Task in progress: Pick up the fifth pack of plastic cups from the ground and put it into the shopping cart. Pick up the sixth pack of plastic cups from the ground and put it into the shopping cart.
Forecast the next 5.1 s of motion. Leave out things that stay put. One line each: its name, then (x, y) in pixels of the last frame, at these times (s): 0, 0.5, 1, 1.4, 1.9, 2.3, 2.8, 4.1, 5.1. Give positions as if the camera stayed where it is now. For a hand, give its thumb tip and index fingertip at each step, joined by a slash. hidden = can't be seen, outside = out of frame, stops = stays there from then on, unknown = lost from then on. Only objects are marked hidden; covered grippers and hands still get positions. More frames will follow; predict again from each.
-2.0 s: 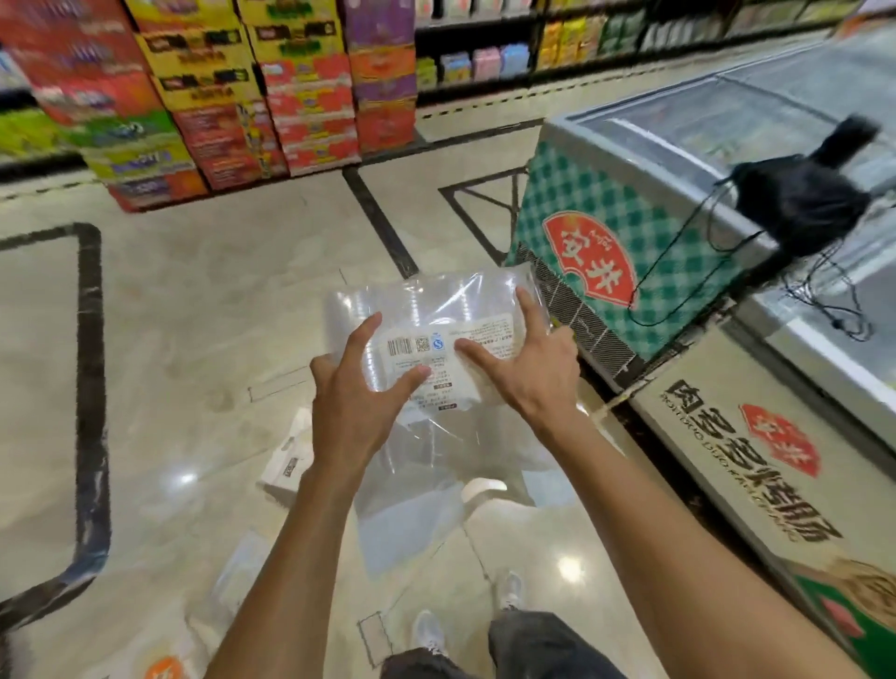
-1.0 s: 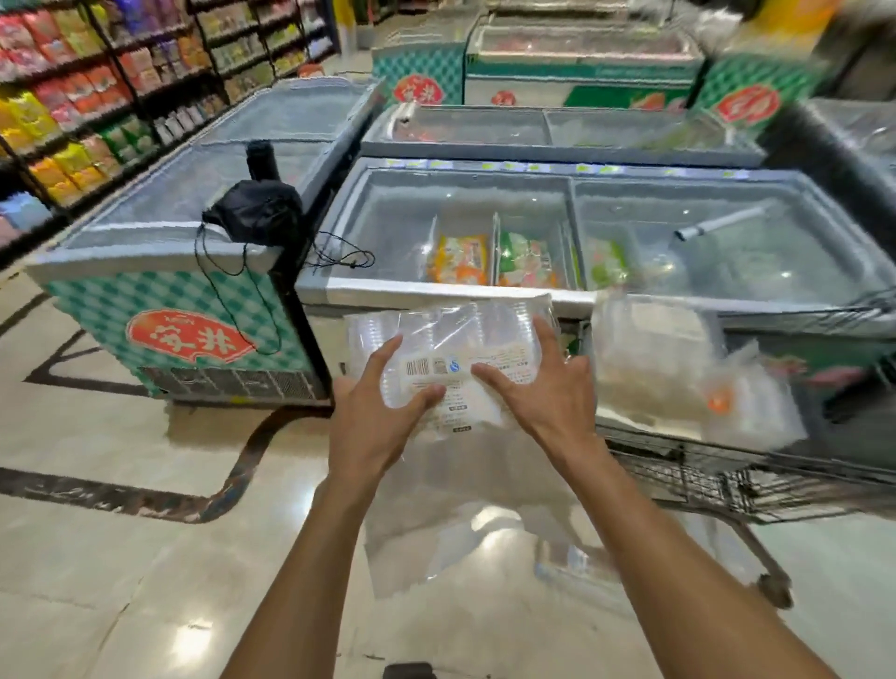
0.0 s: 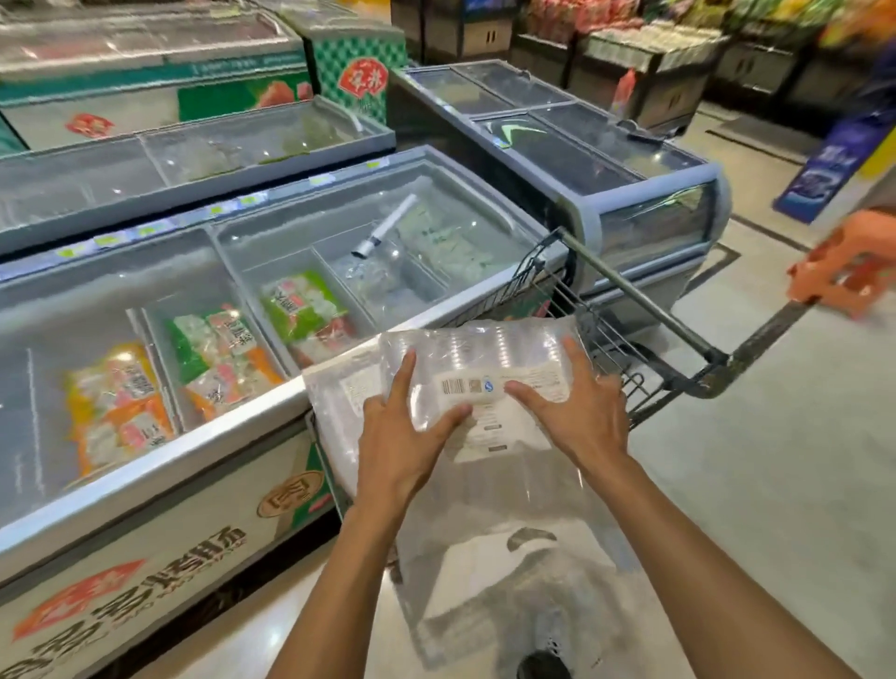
clear pack of plastic cups: (493, 455) (541, 385) (523, 346) (549, 318) (534, 330) (534, 315) (546, 319) stops
left hand: (473, 402)/(412, 345) (541, 290)/(517, 315) (536, 265)/(498, 261) (560, 261)/(526, 246) (550, 287)/(531, 272) (545, 274)/(528, 260) (430, 327)/(384, 317) unknown
right hand: (508, 380)/(568, 336) (577, 313)/(595, 303) (559, 277)/(546, 299) (563, 253)/(550, 264) (549, 281)/(561, 268) (560, 271)/(571, 267) (469, 272)/(460, 252) unknown

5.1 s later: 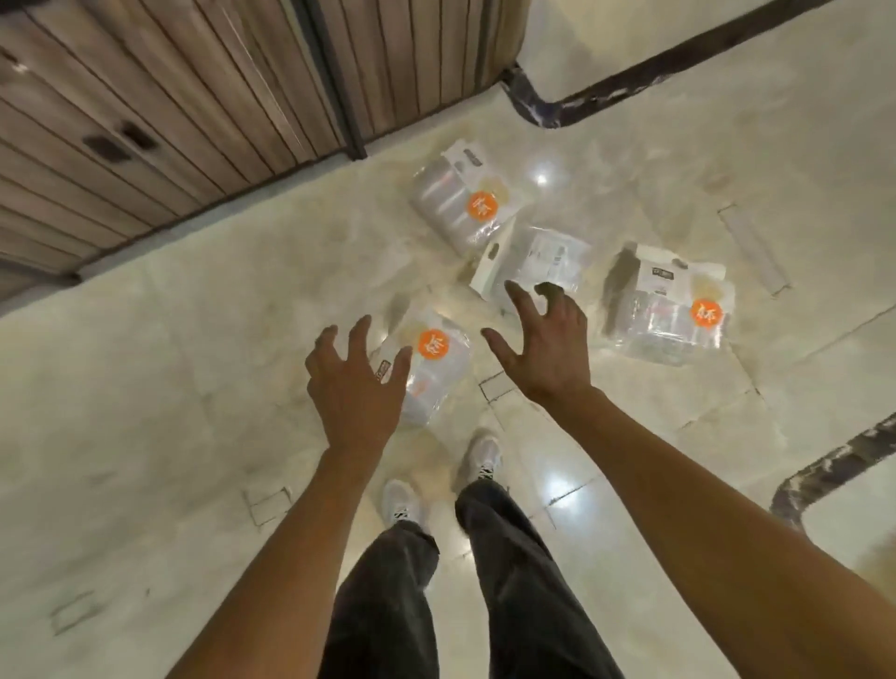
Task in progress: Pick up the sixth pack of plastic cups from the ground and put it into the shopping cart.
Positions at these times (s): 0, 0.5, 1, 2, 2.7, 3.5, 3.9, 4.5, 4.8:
clear pack of plastic cups: (424, 364) (424, 364) (410, 350) outside hidden hidden hidden hidden hidden
left hand: (403, 346)/(364, 324) (412, 380)/(383, 382) (418, 366)/(379, 366) outside unknown
right hand: (485, 327)/(510, 291) (426, 355)/(432, 328) (431, 347)/(448, 311) outside unknown

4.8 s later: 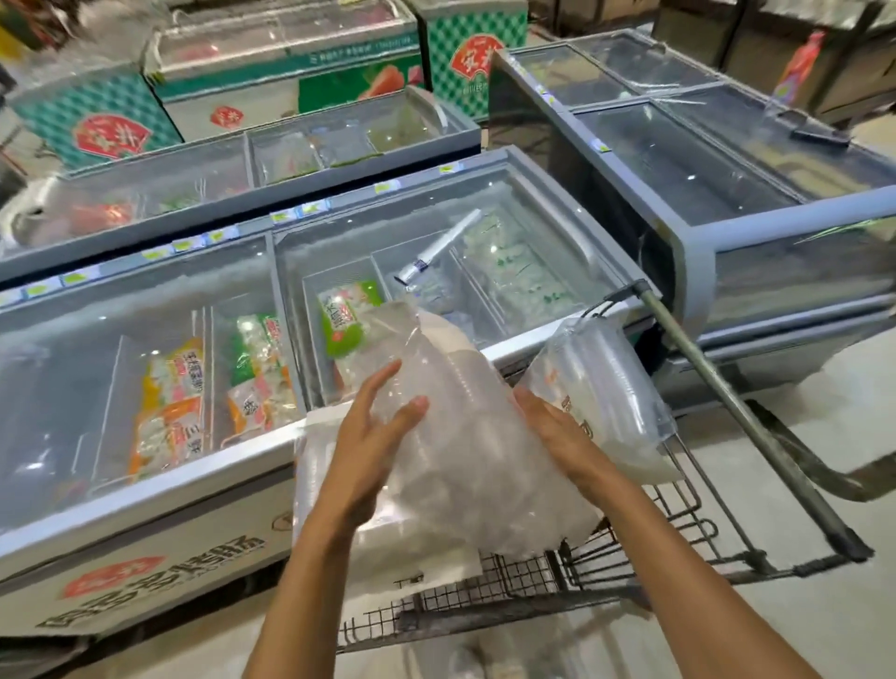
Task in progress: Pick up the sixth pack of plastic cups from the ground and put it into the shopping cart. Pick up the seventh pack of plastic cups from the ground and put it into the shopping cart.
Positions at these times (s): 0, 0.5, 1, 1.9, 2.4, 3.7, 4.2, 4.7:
clear pack of plastic cups: (469, 434) (517, 408) (541, 403) (521, 416) stops
left hand: (426, 399)/(408, 359) (508, 358)/(499, 335) (527, 345)/(516, 325) (482, 355)/(450, 342) outside unknown
right hand: (509, 384)/(494, 399) (523, 361)/(532, 339) (540, 349)/(544, 334) (511, 340)/(522, 315) (144, 613)/(165, 500) unknown

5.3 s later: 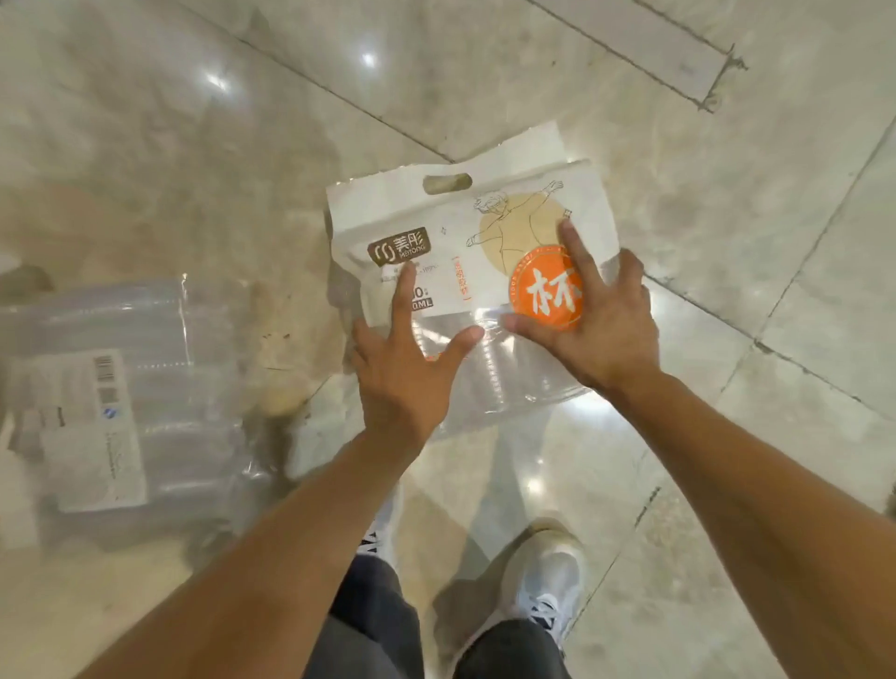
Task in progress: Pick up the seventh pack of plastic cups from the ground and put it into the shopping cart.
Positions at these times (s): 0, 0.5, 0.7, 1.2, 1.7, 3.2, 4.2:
clear pack of plastic cups: (476, 287) (579, 284) hidden hidden hidden hidden hidden
left hand: (479, 325)/(404, 263) (562, 332)/(478, 232) unknown
right hand: (504, 315)/(569, 221) (615, 324)/(739, 210) unknown

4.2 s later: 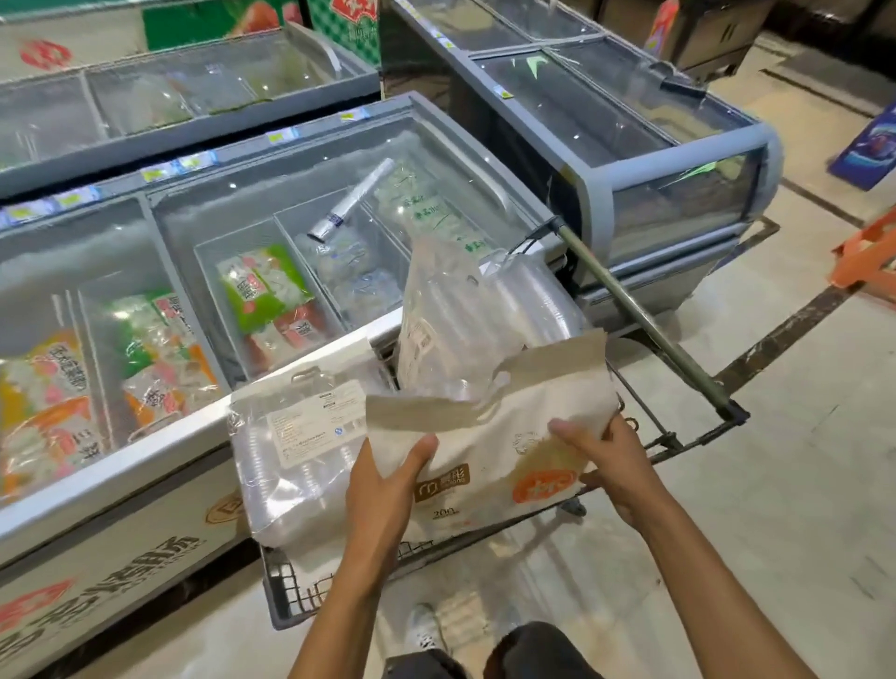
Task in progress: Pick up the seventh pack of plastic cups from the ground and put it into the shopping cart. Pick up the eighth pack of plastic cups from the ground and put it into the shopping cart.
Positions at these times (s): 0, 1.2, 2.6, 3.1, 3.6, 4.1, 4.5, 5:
clear pack of plastic cups: (493, 448) (524, 456) (548, 450) stops
left hand: (436, 433)/(417, 421) (499, 454)/(457, 449) unknown
right hand: (540, 434)/(564, 403) (573, 419)/(577, 415) unknown

